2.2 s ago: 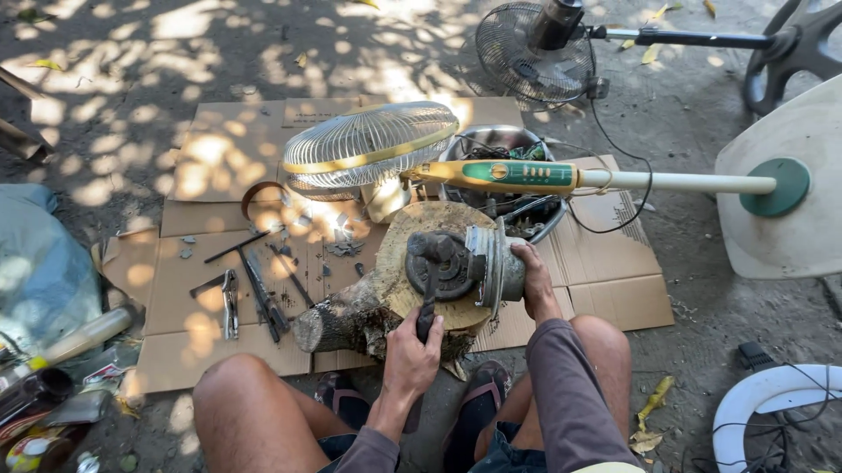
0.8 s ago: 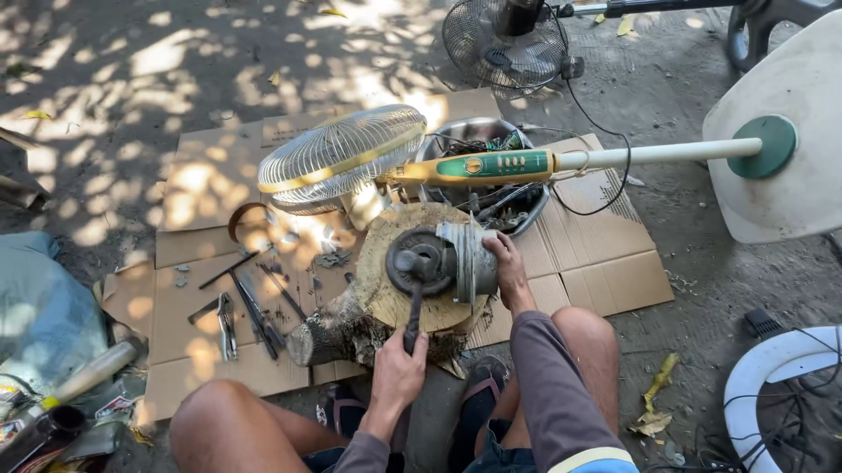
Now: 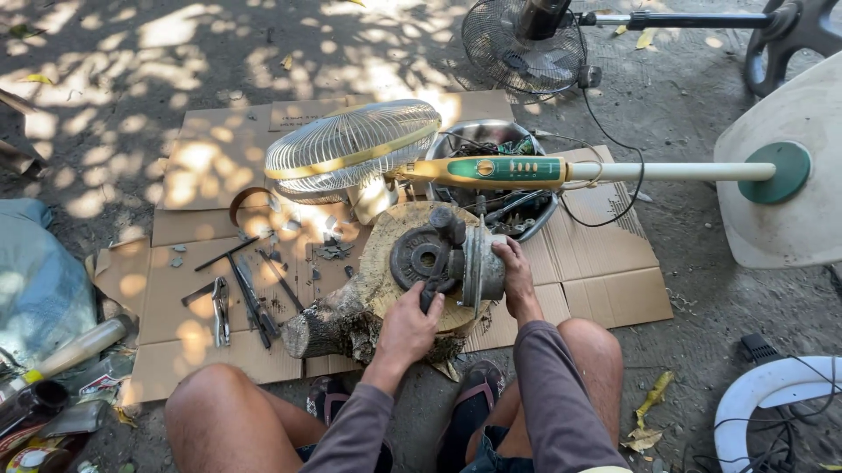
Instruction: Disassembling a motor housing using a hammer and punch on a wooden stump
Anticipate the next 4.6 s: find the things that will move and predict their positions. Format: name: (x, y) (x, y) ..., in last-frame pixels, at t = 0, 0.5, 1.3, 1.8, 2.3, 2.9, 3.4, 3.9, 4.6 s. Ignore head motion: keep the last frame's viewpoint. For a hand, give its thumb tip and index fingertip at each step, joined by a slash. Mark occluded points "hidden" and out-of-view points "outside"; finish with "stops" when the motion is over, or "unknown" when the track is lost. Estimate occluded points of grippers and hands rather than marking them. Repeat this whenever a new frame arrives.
dark metal hammer: (433, 282) (406, 308) (399, 318) (408, 319) (430, 302) (430, 303) (428, 310) (435, 310) (428, 297)
grey cast metal motor housing: (479, 267) (486, 272) (499, 264) (492, 261) (492, 263) (503, 260) (488, 272) (491, 269) (490, 256)
left hand: (443, 302)/(438, 308) (415, 330)/(413, 344) (401, 350)/(390, 326) (414, 342)/(410, 327) (443, 323)/(440, 320) (438, 327)/(434, 321) (434, 325)/(433, 326) (439, 332)/(435, 332) (438, 332)/(431, 328)
right hand: (494, 249)/(499, 238) (520, 235)/(499, 258) (541, 235)/(531, 237) (528, 242)/(513, 243) (510, 232)/(516, 245) (540, 254)/(530, 249) (510, 239)/(506, 241) (522, 242)/(508, 255) (522, 240)/(504, 252)

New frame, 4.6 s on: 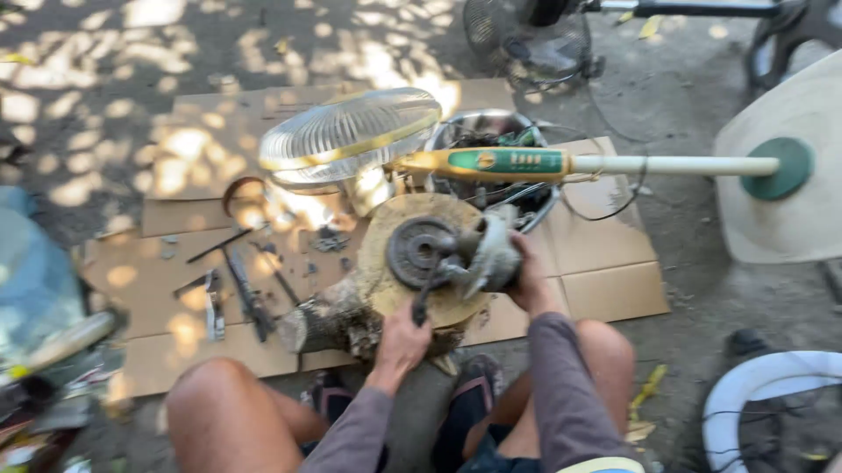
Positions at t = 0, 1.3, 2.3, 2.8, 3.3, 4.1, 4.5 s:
dark metal hammer: (424, 296) hidden (135, 317) (395, 310) (245, 264) (290, 265) (396, 275)
grey cast metal motor housing: (487, 255) (483, 259) (473, 250) (470, 260) (477, 249) (472, 256) (482, 256)
left hand: (434, 331)/(426, 327) (424, 280)/(392, 272) (412, 266)/(404, 250) (417, 330)/(412, 330) (420, 261)/(403, 268) (423, 279)/(407, 279) (432, 306)/(428, 299)
right hand: (520, 239)/(501, 251) (509, 228)/(498, 235) (488, 217)/(489, 222) (494, 227)/(497, 232) (497, 216)/(499, 224) (491, 220)/(494, 223) (515, 231)/(504, 238)

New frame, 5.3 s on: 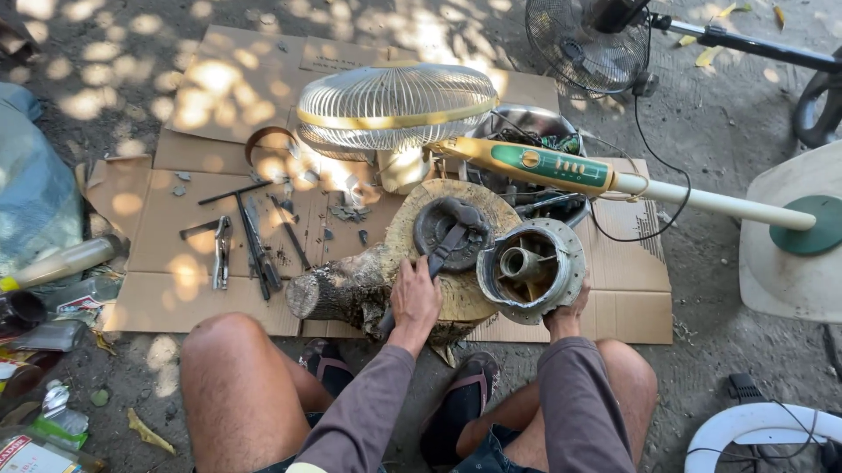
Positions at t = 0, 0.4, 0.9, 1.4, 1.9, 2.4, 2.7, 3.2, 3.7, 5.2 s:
dark metal hammer: (434, 260) (424, 270) (424, 270) (424, 270) (424, 270) (449, 264) (452, 265) (441, 272) (441, 276) hidden
grey cast metal motor housing: (531, 269) (532, 270) (516, 272) (530, 273) (511, 268) (517, 273) (515, 263) (510, 279) (523, 267) (515, 262)
left hand: (436, 278)/(427, 260) (466, 240)/(462, 239) (471, 245)/(468, 244) (384, 233)/(386, 234) (408, 254)/(398, 250) (430, 286)/(421, 262) (433, 285)/(420, 259) (426, 292)/(414, 271) (426, 294)/(418, 274) (460, 294)/(433, 256)
right hand: (570, 251)/(557, 251) (565, 257)/(554, 247) (567, 219)/(532, 239) (559, 242)/(569, 232) (529, 237)/(534, 233) (544, 255)/(543, 251) (514, 270)/(540, 233) (559, 246)/(549, 255) (563, 251)/(552, 245) (549, 247)/(535, 244)

